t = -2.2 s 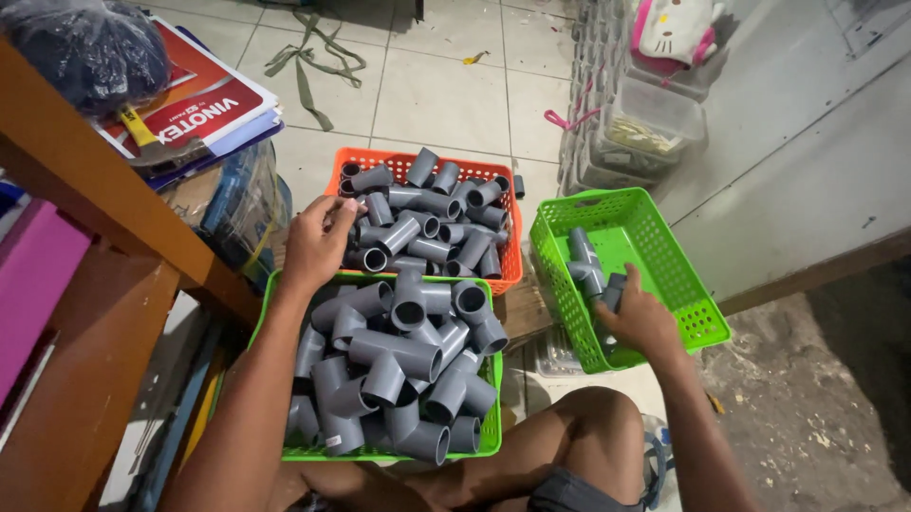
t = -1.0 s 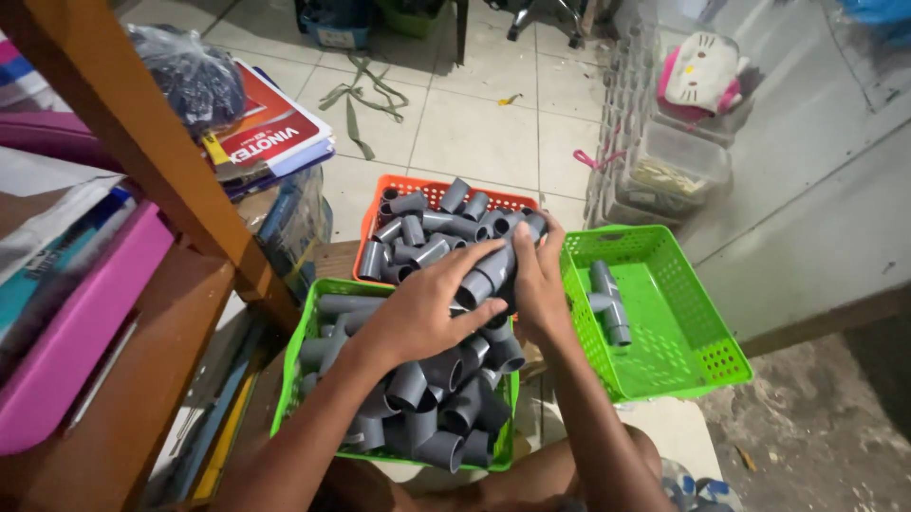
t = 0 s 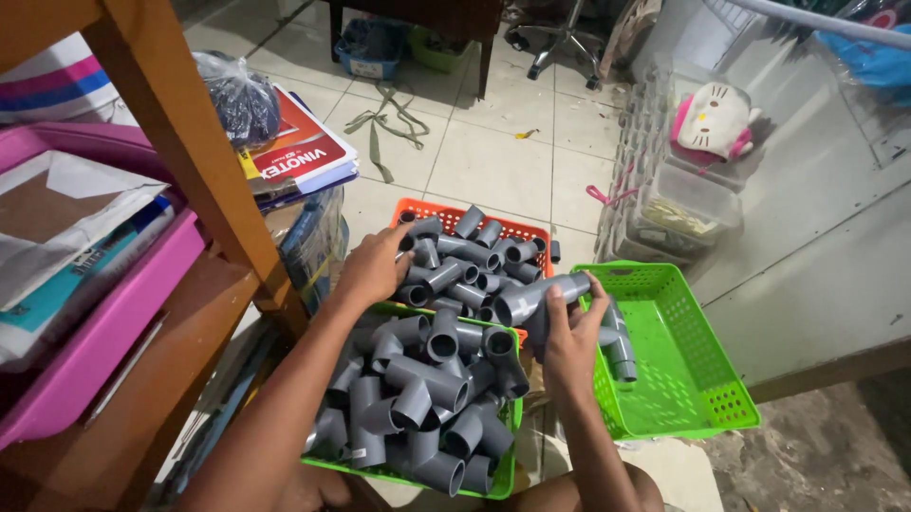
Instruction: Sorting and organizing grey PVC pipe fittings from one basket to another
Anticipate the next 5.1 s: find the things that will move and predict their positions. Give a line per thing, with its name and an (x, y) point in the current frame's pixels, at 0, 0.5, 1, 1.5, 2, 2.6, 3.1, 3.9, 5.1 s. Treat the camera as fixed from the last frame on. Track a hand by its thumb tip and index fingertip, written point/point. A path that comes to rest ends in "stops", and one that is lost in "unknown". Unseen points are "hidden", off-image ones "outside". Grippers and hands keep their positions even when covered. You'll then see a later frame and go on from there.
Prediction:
grey PVC tee fitting: (541, 300) (521, 294) (464, 252) (467, 272) (417, 247) (340, 363) (339, 370) stops
grey PVC tee fitting with white label: (616, 337) (616, 337) (616, 337) (616, 337) (616, 337) (616, 337) (612, 329) (566, 323) (411, 419)
left hand: (410, 254)/(411, 226) (429, 242)/(435, 227) (459, 259)/(451, 246) (457, 263)/(458, 259) (401, 241)/(408, 249) (328, 392)/(323, 354) (331, 397)/(327, 359) (427, 392)/(423, 338) (424, 428)/(425, 399)
right hand: (559, 290)/(588, 276) (526, 288)/(564, 258) (476, 298)/(492, 265) (509, 248)/(498, 235) (518, 266)/(523, 241) (623, 348)/(651, 314) (611, 357)/(630, 324) (588, 367)/(586, 321) (430, 449)/(415, 383)

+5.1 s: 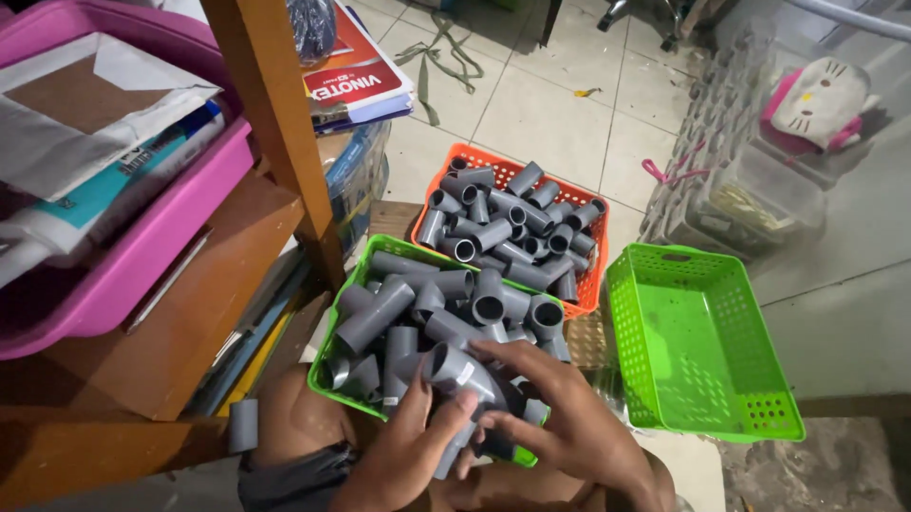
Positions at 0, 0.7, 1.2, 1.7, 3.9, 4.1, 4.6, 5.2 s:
grey PVC tee fitting with white label: (467, 387) (534, 349) (541, 355) (560, 344) hidden (596, 323) (589, 299) (584, 325)
short grey PVC pipe piece: (243, 425) (243, 425) (243, 425) (269, 455) hidden (504, 235) stops
left hand: (468, 393)/(468, 362) (256, 463)/(256, 495) (223, 436)/(234, 463) (286, 470)/(274, 443) (520, 333)/(518, 285) (525, 321)/(530, 277) (543, 322)/(541, 285) (453, 309)/(453, 272)
right hand: (481, 420)/(470, 348) (564, 368)/(550, 330) (566, 373)/(551, 334) (586, 363)/(573, 327) (572, 378)/(580, 351) (591, 345)/(596, 309) (587, 343)/(591, 292) (613, 353)/(614, 324)

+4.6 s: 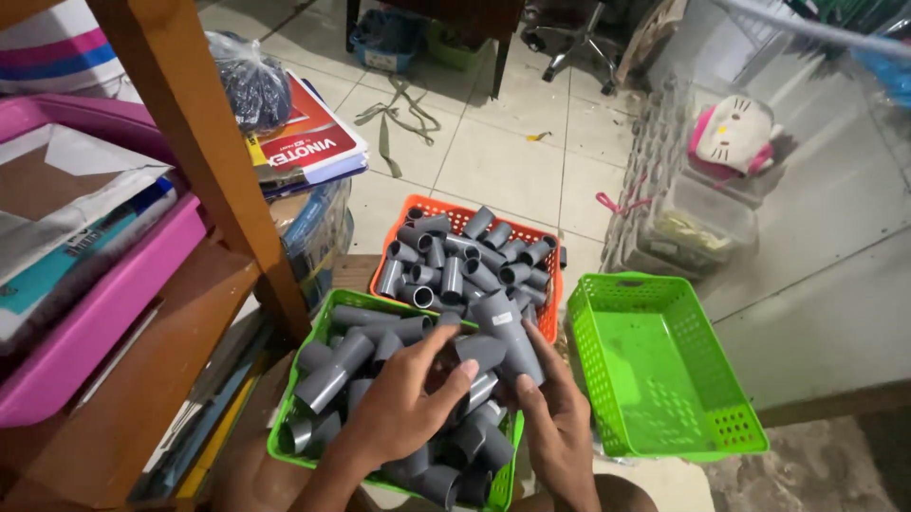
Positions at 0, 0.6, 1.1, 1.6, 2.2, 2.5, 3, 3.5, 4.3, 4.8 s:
grey PVC tee fitting with white label: (505, 338) (510, 362) (440, 432) (365, 421) (366, 431) (372, 433) (376, 434) (463, 258) (464, 258) (474, 258)
left hand: (475, 364)/(477, 328) (390, 360)/(391, 323) (418, 467)/(388, 378) (390, 463)/(367, 424) (379, 459)/(377, 457) (376, 461)/(389, 461) (392, 464)/(359, 424) (469, 271)/(433, 242) (470, 257)/(440, 247) (506, 263)/(481, 278)
right hand: (523, 379)/(527, 330) (555, 386)/(556, 357) (485, 481)/(494, 431) (593, 449)/(615, 419) (602, 456)/(596, 442) (601, 441)/(612, 430) (604, 428)/(619, 409) (498, 314)/(499, 289) (533, 283)/(528, 273) (541, 276)/(528, 272)

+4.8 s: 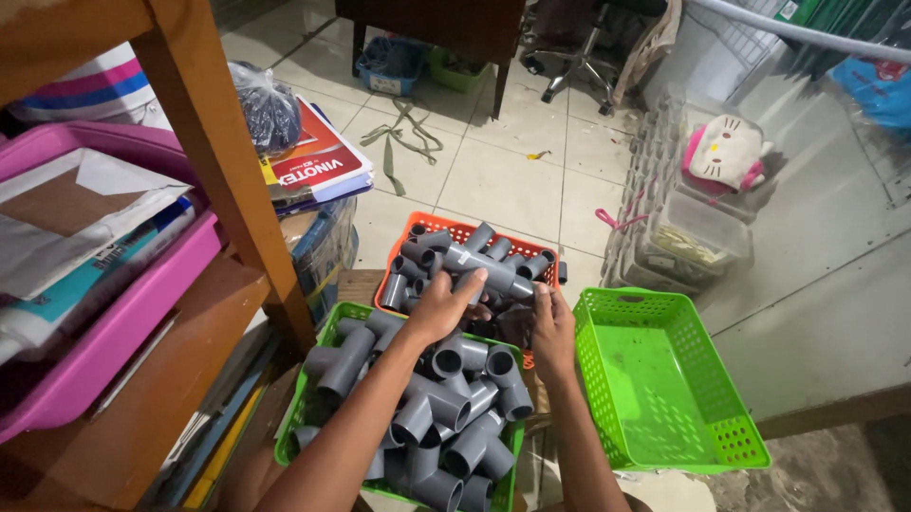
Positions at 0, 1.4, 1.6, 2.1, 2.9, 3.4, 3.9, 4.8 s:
grey PVC tee fitting with white label: (480, 270) (482, 278) (483, 279) (478, 276) (489, 303) (456, 272) stops
left hand: (510, 273)/(487, 288) (488, 277)/(478, 312) (488, 280)/(480, 313) (475, 265)/(470, 277) (487, 308)/(491, 290) (451, 266)/(452, 229) (451, 263)/(444, 234) (462, 261)/(440, 236)
right hand: (544, 287)/(532, 283) (517, 303)/(514, 286) (519, 303)/(516, 284) (526, 301)/(518, 284) (525, 307)/(526, 274) (488, 326)/(492, 308) (505, 334)/(498, 315) (520, 280)/(511, 257)

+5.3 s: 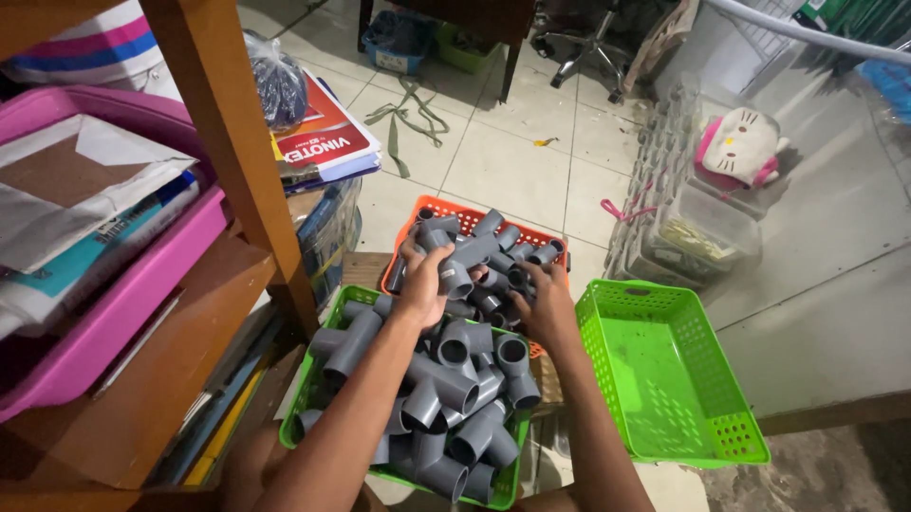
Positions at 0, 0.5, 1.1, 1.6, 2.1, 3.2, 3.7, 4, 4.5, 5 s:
grey PVC tee fitting with white label: (451, 262) (462, 257) (483, 254) (551, 268) (650, 345) (624, 341) stops
left hand: (463, 239)/(428, 226) (456, 230)/(409, 232) (471, 243)/(431, 227) (471, 248)/(464, 222) (471, 247)/(469, 233) (477, 251)/(473, 239) (482, 255)/(476, 242) (484, 256)/(482, 244) (487, 258)/(494, 249) (488, 258)/(495, 251)
right hand: (512, 297)/(520, 264) (508, 303)/(526, 284) (497, 290)/(518, 262) (566, 303)/(584, 272) (662, 370)/(677, 353) unknown

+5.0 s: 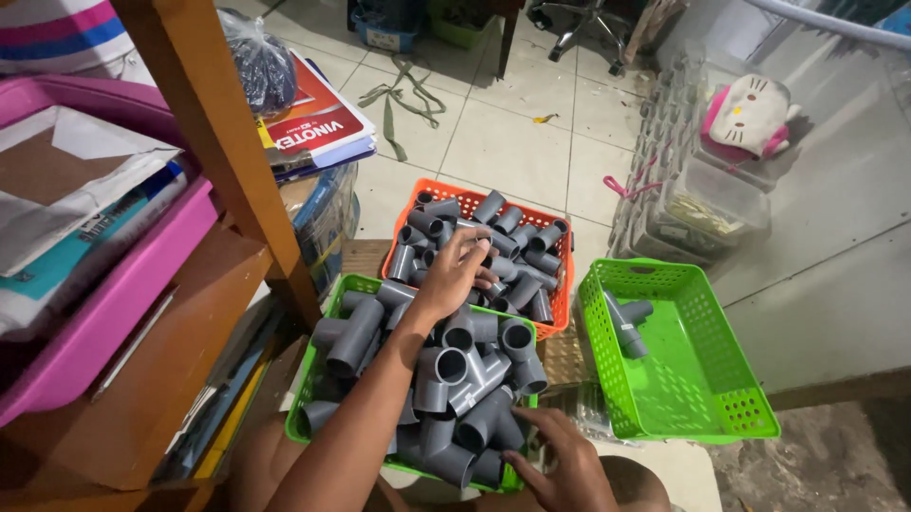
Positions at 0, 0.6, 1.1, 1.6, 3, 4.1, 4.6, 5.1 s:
grey PVC tee fitting: (488, 420) (509, 419) (538, 393) (493, 254) (508, 256) (463, 240) (471, 249) (479, 251)
left hand: (484, 244)/(491, 236) (485, 243)/(493, 237) (484, 244)/(494, 239) (488, 242)/(490, 232) (510, 286)/(509, 249) (469, 235)/(438, 199) (476, 241)/(454, 204) (494, 250)/(469, 202)
right hand: (506, 454)/(513, 410) (537, 430)/(535, 398) (547, 403)/(555, 376) (522, 256)/(517, 256) (539, 244)/(551, 216) (509, 281)/(515, 257) (556, 250)/(544, 241) (540, 255)/(528, 247)

